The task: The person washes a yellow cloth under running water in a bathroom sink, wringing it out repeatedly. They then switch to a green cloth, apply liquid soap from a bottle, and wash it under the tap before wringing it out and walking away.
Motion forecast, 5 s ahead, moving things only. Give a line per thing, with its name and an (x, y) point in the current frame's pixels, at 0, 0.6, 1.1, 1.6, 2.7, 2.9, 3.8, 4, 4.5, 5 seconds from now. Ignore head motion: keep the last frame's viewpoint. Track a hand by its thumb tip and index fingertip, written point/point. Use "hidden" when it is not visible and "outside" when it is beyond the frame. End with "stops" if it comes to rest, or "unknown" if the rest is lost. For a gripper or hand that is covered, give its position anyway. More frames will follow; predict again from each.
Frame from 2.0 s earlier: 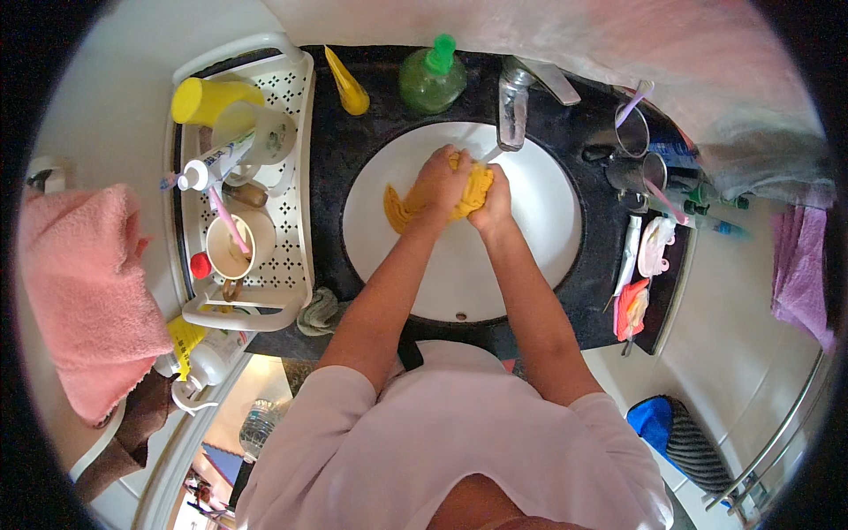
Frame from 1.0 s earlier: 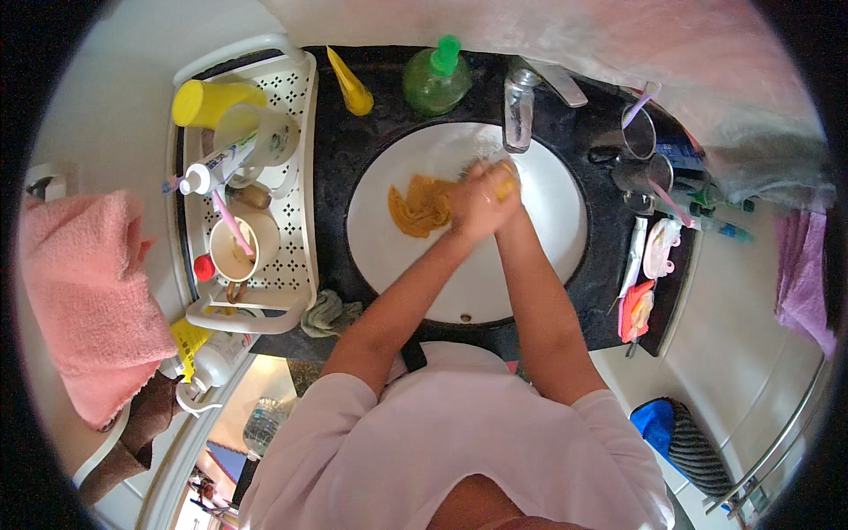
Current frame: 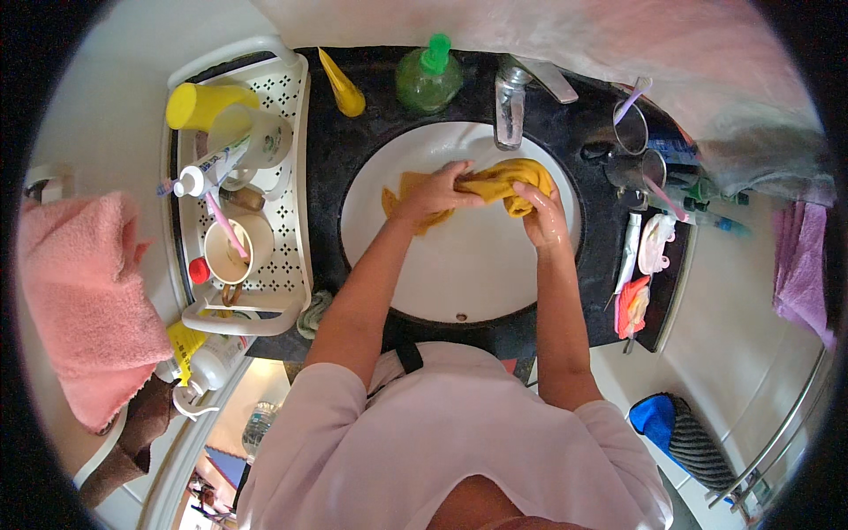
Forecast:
yellow cloth: (488, 185) (481, 180) (492, 175) (480, 188) (488, 212) (462, 207) (454, 220) (451, 245) (458, 209) (469, 204)
left hand: (478, 200)/(468, 170) (508, 202)/(495, 198) (492, 158)/(481, 160) (469, 148)/(459, 147) (498, 213)/(483, 206) (459, 157)/(446, 159) (452, 180)/(447, 193) (462, 210)/(461, 226) (472, 215)/(466, 180) (469, 186)/(466, 170)
right hand: (519, 182)/(519, 166) (501, 177)/(482, 171) (499, 155)/(486, 153) (499, 169)/(480, 157) (483, 154)/(469, 158) (480, 155)/(469, 156) (478, 172)/(467, 173) (465, 203)/(465, 185) (472, 172)/(451, 182) (510, 162)/(483, 158)

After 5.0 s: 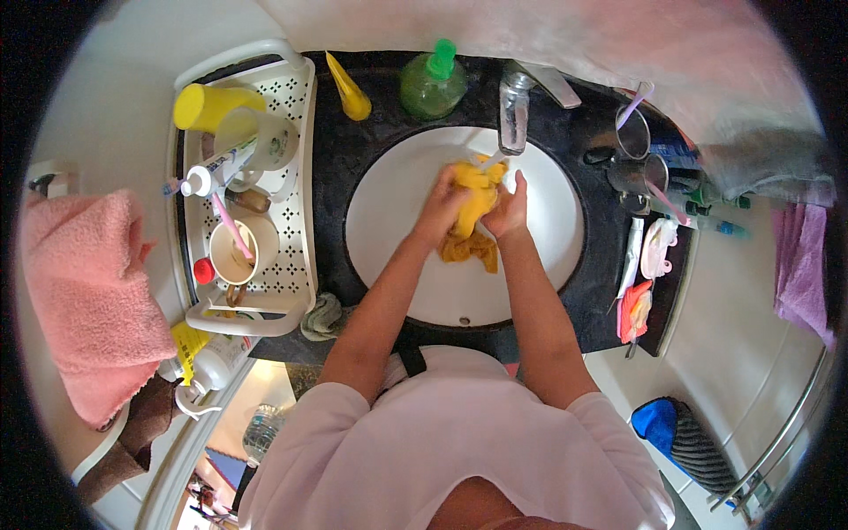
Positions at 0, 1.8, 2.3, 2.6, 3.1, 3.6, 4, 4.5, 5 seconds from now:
yellow cloth: (473, 209) (472, 211) (486, 190) (463, 227) (504, 234) (494, 201) (476, 188) (472, 195) (469, 186)
left hand: (474, 191)/(471, 175) (445, 218)/(443, 196) (436, 182)/(433, 145) (407, 239)/(410, 211) (414, 231)/(419, 206) (493, 199)/(493, 191) (489, 170)/(474, 164) (505, 190)/(495, 168) (485, 163)/(474, 158)
right hand: (514, 168)/(487, 164) (485, 217)/(480, 194) (585, 230)/(601, 204) (518, 262)/(514, 249) (580, 259)/(588, 236) (534, 168)/(513, 164) (495, 157)/(473, 159) (494, 170)/(473, 167) (485, 155)/(466, 155)

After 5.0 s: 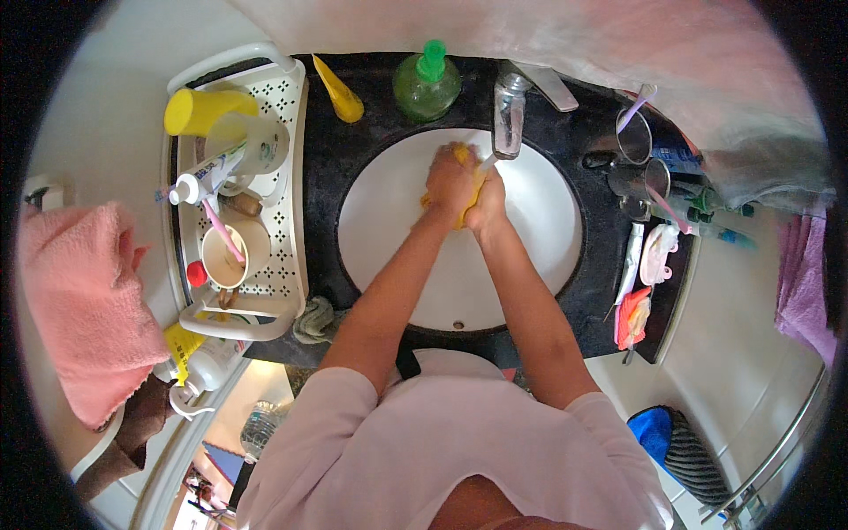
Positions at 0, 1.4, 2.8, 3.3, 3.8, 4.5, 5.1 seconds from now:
yellow cloth: (468, 188) (488, 196) (481, 176) (477, 207) (484, 225) (470, 207) (499, 199)
left hand: (485, 165)/(474, 160) (505, 212)/(493, 192) (466, 207)/(465, 158) (489, 194)/(479, 187) (443, 185)/(443, 183) (460, 159)/(476, 163) (494, 176)/(484, 155)
right hand: (486, 157)/(466, 157) (496, 169)/(475, 170) (491, 170)/(486, 161) (486, 148)/(475, 145) (546, 203)/(541, 222) (521, 199)/(512, 218) (534, 181)/(486, 171)

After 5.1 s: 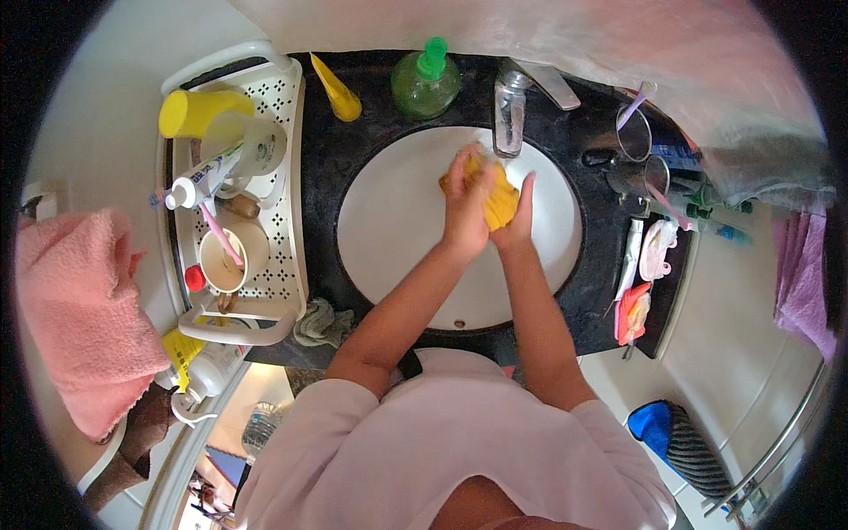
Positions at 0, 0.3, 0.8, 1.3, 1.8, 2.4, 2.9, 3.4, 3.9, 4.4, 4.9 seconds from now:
yellow cloth: (496, 196) (469, 183) (463, 186) (456, 199) (475, 180) (468, 182) (479, 185) (470, 224) (514, 252) (506, 244) (530, 278)
left hand: (490, 173)/(480, 153) (477, 161)/(463, 149) (436, 157)/(437, 165) (446, 166)/(461, 166) (471, 153)/(465, 161) (455, 154)/(461, 154) (456, 154)/(464, 156) (445, 175)/(462, 178) (467, 237)/(443, 185) (503, 187)/(495, 150) (495, 264)/(543, 245)
right hand: (531, 177)/(482, 168) (487, 166)/(469, 156) (483, 169)/(475, 155) (474, 216)/(467, 177) (487, 156)/(489, 152) (476, 172)/(489, 164) (538, 126)/(563, 86) (469, 261)/(488, 205) (536, 244)/(519, 222) (483, 270)/(494, 235) (511, 275)/(489, 258)

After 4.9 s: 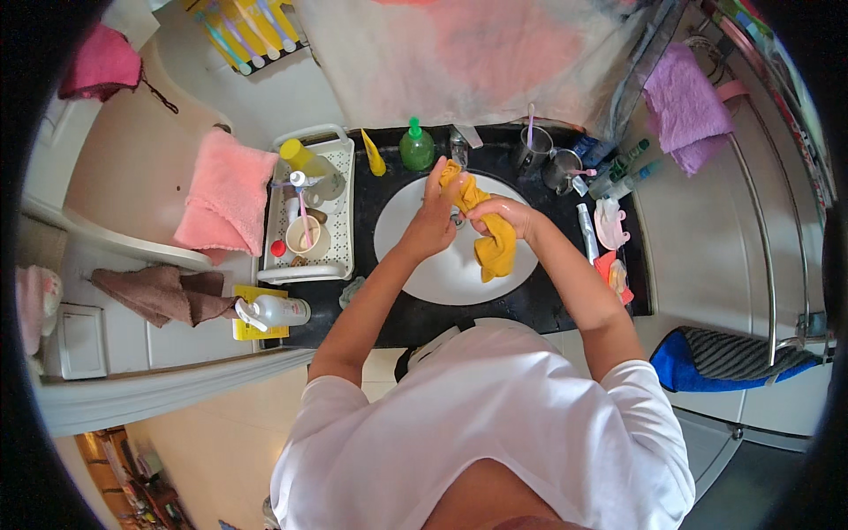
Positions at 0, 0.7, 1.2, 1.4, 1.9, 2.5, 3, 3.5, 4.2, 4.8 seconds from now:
yellow cloth: (482, 215) (471, 218) (463, 225) (461, 219) (482, 225) (501, 231) (490, 238) (503, 224) (497, 229) (491, 216)
left hand: (461, 213)/(469, 175) (454, 209)/(455, 204) (461, 241)/(456, 227) (455, 233)/(452, 217) (479, 251)/(485, 228) (462, 204)/(481, 185) (484, 211)/(466, 186) (472, 229)/(454, 173) (469, 200)/(475, 196) (483, 233)/(481, 224)
right hand: (470, 214)/(461, 218) (465, 233)/(463, 216) (469, 234)/(466, 216) (468, 226)/(469, 206) (488, 220)/(471, 222) (515, 225)/(491, 223) (487, 255)/(488, 202) (505, 213)/(486, 213) (492, 253)/(480, 233) (501, 221)/(500, 204)

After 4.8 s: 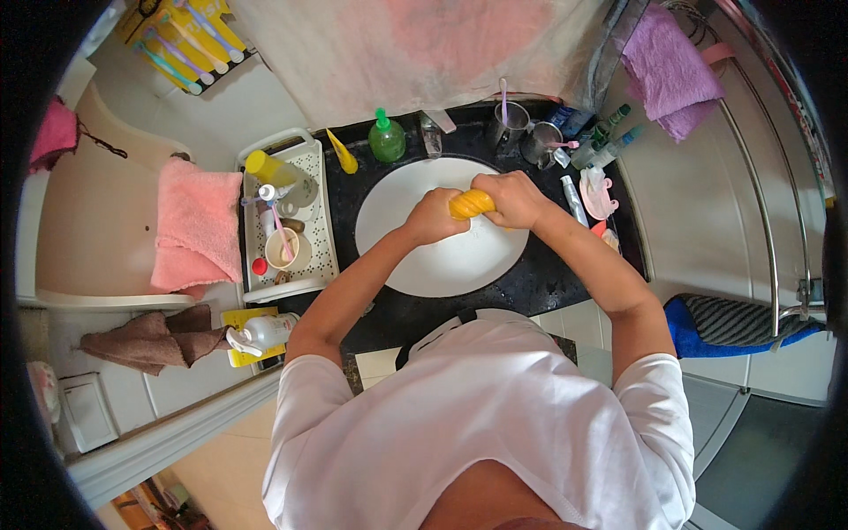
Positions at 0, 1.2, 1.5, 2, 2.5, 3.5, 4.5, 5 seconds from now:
yellow cloth: (472, 204) (480, 218) (490, 196) (484, 219) (482, 225) (474, 192) (463, 181) (471, 196)
left hand: (465, 223)/(462, 213) (443, 237)/(461, 161) (464, 186)/(463, 117) (467, 179)/(485, 177) (462, 132)/(463, 139) (455, 203)/(453, 195) (461, 206)/(460, 192) (445, 189)/(460, 168)
right hand: (483, 207)/(479, 191) (480, 234)/(456, 224) (492, 199)/(489, 210) (485, 232)/(476, 242) (480, 244)/(449, 221) (501, 196)/(486, 182) (477, 182)/(471, 169) (450, 213)/(450, 206)

